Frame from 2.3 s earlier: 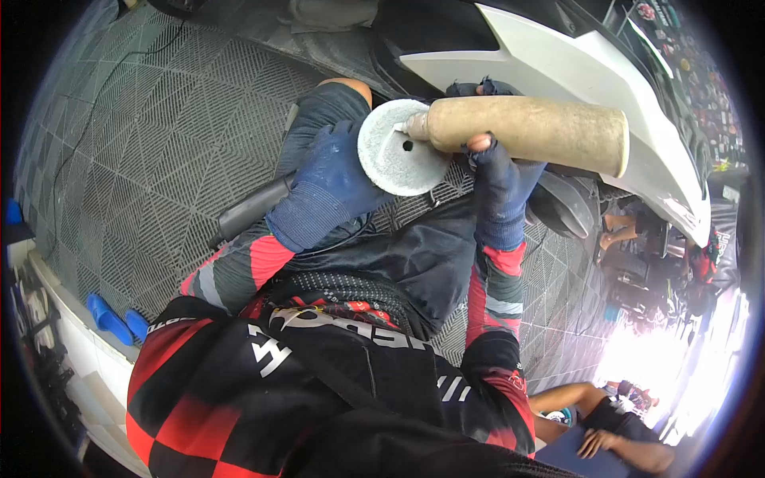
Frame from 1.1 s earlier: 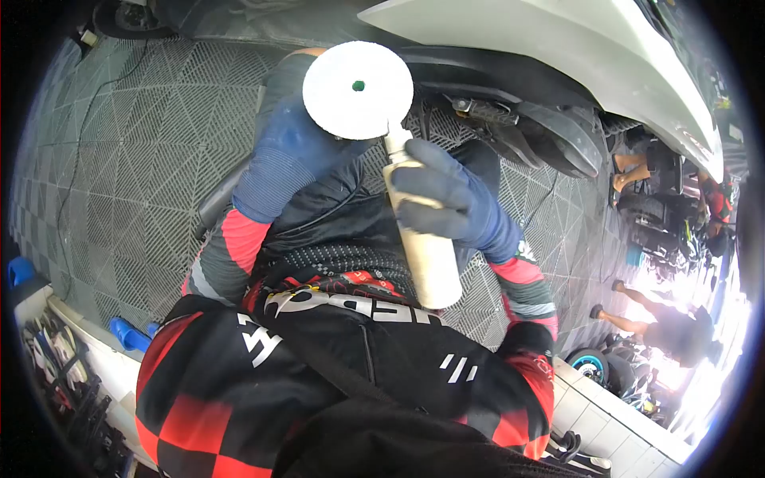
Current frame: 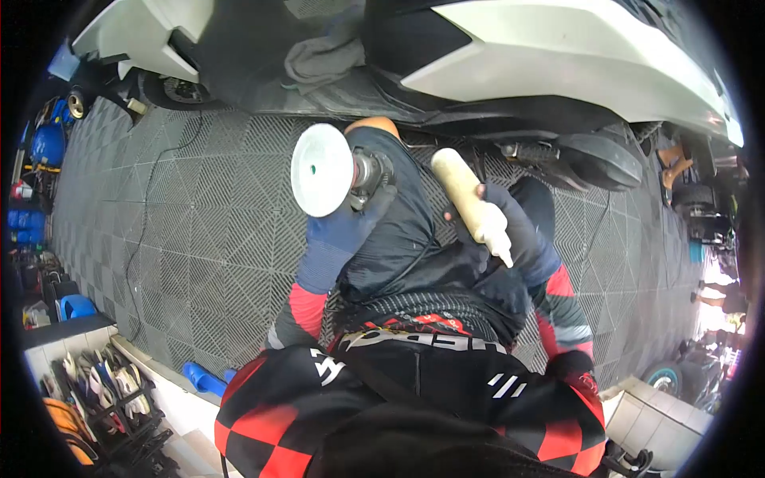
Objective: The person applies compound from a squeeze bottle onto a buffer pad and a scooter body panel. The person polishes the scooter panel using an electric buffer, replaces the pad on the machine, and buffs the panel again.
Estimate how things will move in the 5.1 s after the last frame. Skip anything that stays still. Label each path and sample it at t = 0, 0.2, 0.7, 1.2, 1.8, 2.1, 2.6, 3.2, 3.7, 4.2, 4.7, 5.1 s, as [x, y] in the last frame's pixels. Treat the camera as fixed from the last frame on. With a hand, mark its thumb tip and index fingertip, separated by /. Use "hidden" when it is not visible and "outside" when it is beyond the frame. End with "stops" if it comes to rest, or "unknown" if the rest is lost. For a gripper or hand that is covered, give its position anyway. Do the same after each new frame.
electric buffer with green and white pad: [353, 177] [341, 200] [339, 208] [348, 188] [616, 197] [684, 216] [681, 327] [702, 238] [715, 210] [732, 211] [727, 215] [707, 209]
beige squeeze bottle of compound: [470, 203] [399, 139] [271, 91] [285, 96] stops
left hand: [392, 189]/[364, 155] [385, 213]/[348, 175] [382, 220]/[363, 188] [384, 208]/[354, 160] [624, 257]/[611, 186] [690, 274]/[678, 223] [700, 346]/[678, 290] [700, 207]/[680, 237] [716, 194]/[700, 220] [735, 191]/[721, 219] [728, 194]/[713, 223] [709, 187]/[686, 224]
right hand: [480, 178]/[456, 205] [400, 144]/[405, 159] [277, 99]/[290, 85] [438, 162]/[436, 153] [551, 288]/[507, 228] [668, 272]/[615, 213] [680, 373]/[662, 363] [727, 259]/[707, 239] unknown

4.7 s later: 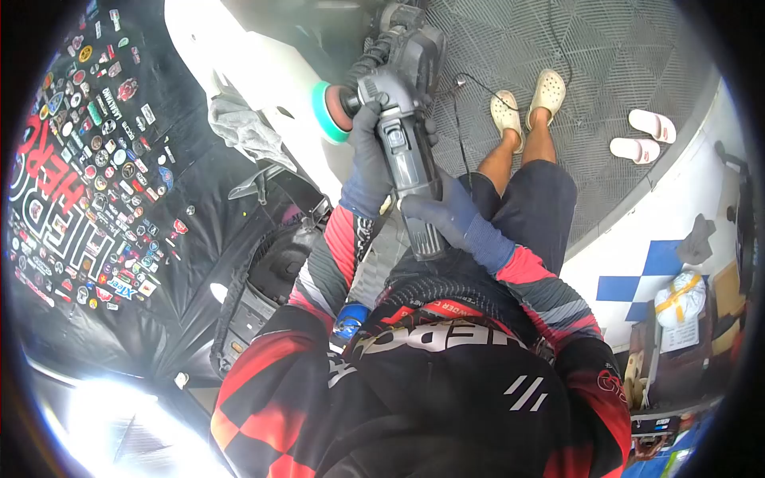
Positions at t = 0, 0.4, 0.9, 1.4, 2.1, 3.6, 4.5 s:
electric buffer with green and white pad: [400, 134] [408, 171] [399, 132] [379, 65] [387, 68] outside [349, 29]
left hand: [371, 96]/[421, 100] [387, 139]/[431, 142] [372, 96]/[418, 102] [319, 27]/[393, 17] [334, 34]/[396, 29] outside [286, 13]/outside
right hand: [402, 203]/[408, 167] [407, 219]/[410, 204] [404, 197]/[408, 165] [409, 137]/[405, 109] [421, 142]/[419, 115] [351, 70]/[380, 14] [365, 111]/[390, 54]

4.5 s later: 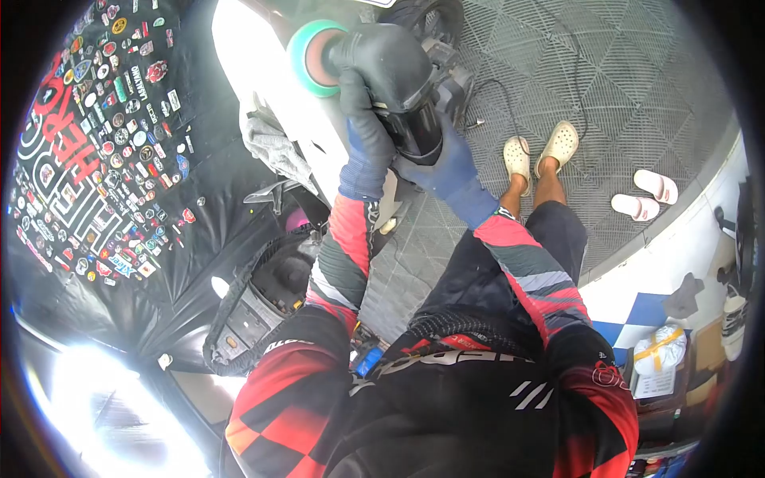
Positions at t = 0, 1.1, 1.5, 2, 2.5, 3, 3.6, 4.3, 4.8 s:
electric buffer with green and white pad: [393, 86] [405, 104] [394, 40] [391, 54] [414, 127] [402, 99] [399, 93] [422, 165] [421, 131]
left hand: [342, 70]/[387, 49] [362, 81]/[388, 65] [338, 18]/[387, 1] [335, 33]/[378, 14] [378, 105]/[407, 92] [352, 80]/[401, 64] [346, 79]/[403, 57] [435, 162]/[429, 144] [434, 124]/[423, 105]
right hand: [394, 163]/[424, 109] [407, 176]/[433, 130] [399, 121]/[434, 72] [407, 130]/[436, 79] [414, 199]/[438, 155] [405, 167]/[435, 118] [401, 162]/[434, 116] [426, 232]/[425, 197] [432, 203]/[430, 167]

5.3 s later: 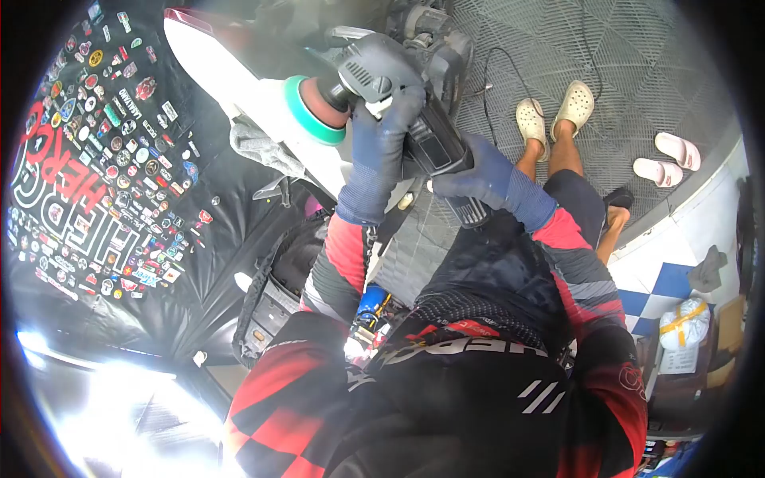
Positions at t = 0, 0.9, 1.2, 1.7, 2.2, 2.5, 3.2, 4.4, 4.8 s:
electric buffer with green and white pad: [404, 103] [424, 156] [414, 119] [415, 130] [405, 135] [422, 175] [415, 143] [431, 182] [443, 178]
left hand: [414, 88]/[398, 71] [428, 139]/[424, 127] [425, 106]/[416, 90] [424, 119]/[417, 103] [408, 154]/[412, 135] [426, 179]/[432, 158] [414, 144]/[422, 129] [435, 173]/[434, 158] [441, 161]/[448, 157]
right hand: [433, 183]/[428, 150] [440, 226]/[437, 196] [437, 198]/[430, 173] [428, 211]/[424, 177] [409, 212]/[421, 175] [417, 231]/[428, 200] [407, 204]/[422, 165] [425, 226]/[430, 207] [449, 221]/[456, 208]

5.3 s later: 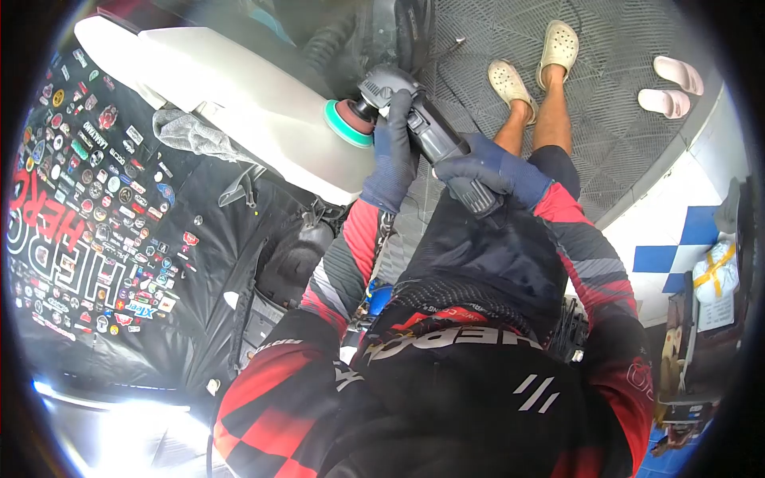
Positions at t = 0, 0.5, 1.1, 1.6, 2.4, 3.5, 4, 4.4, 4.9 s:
electric buffer with green and white pad: [416, 115] [392, 104] [393, 101] [386, 83] [387, 72] [365, 54] [428, 107] [426, 95] [412, 139]
left hand: [403, 93]/[409, 89] [385, 76]/[386, 71] [389, 76]/[390, 71] [375, 59]/[382, 59] [371, 42]/[375, 43] [346, 29]/[358, 20] [403, 84]/[418, 81] [393, 75]/[408, 72] [404, 131]/[403, 118]
right hand: [437, 169]/[441, 157] [407, 178]/[404, 154] [419, 167]/[419, 150] [422, 150]/[421, 143] [424, 141]/[424, 133] [385, 137]/[398, 102] [455, 142]/[461, 130] [454, 127]/[463, 116] [432, 204]/[433, 177]

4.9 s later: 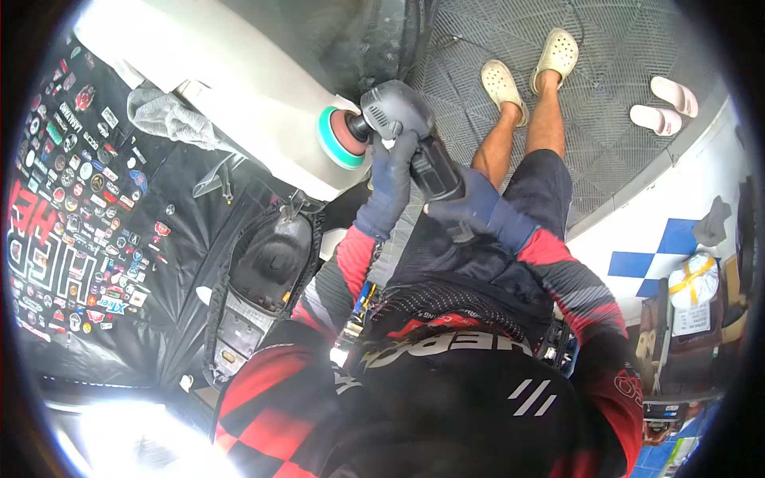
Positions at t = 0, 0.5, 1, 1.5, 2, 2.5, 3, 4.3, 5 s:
electric buffer with green and white pad: [412, 137] [392, 125] [406, 153] [393, 158] [387, 149] [382, 143] [407, 165] [384, 162] [403, 145]
left hand: [406, 129]/[404, 114] [389, 124]/[389, 93] [399, 145]/[411, 141] [393, 167]/[385, 137] [387, 151]/[372, 117] [381, 147]/[372, 113] [401, 161]/[403, 140] [361, 205]/[373, 136] [406, 156]/[397, 128]
right hand: [430, 207]/[430, 178] [391, 205]/[396, 172] [391, 217]/[400, 193] [388, 233]/[393, 196] [391, 233]/[393, 190] [383, 235]/[384, 184] [410, 232]/[415, 206] [395, 203]/[420, 161] [395, 199]/[412, 161]

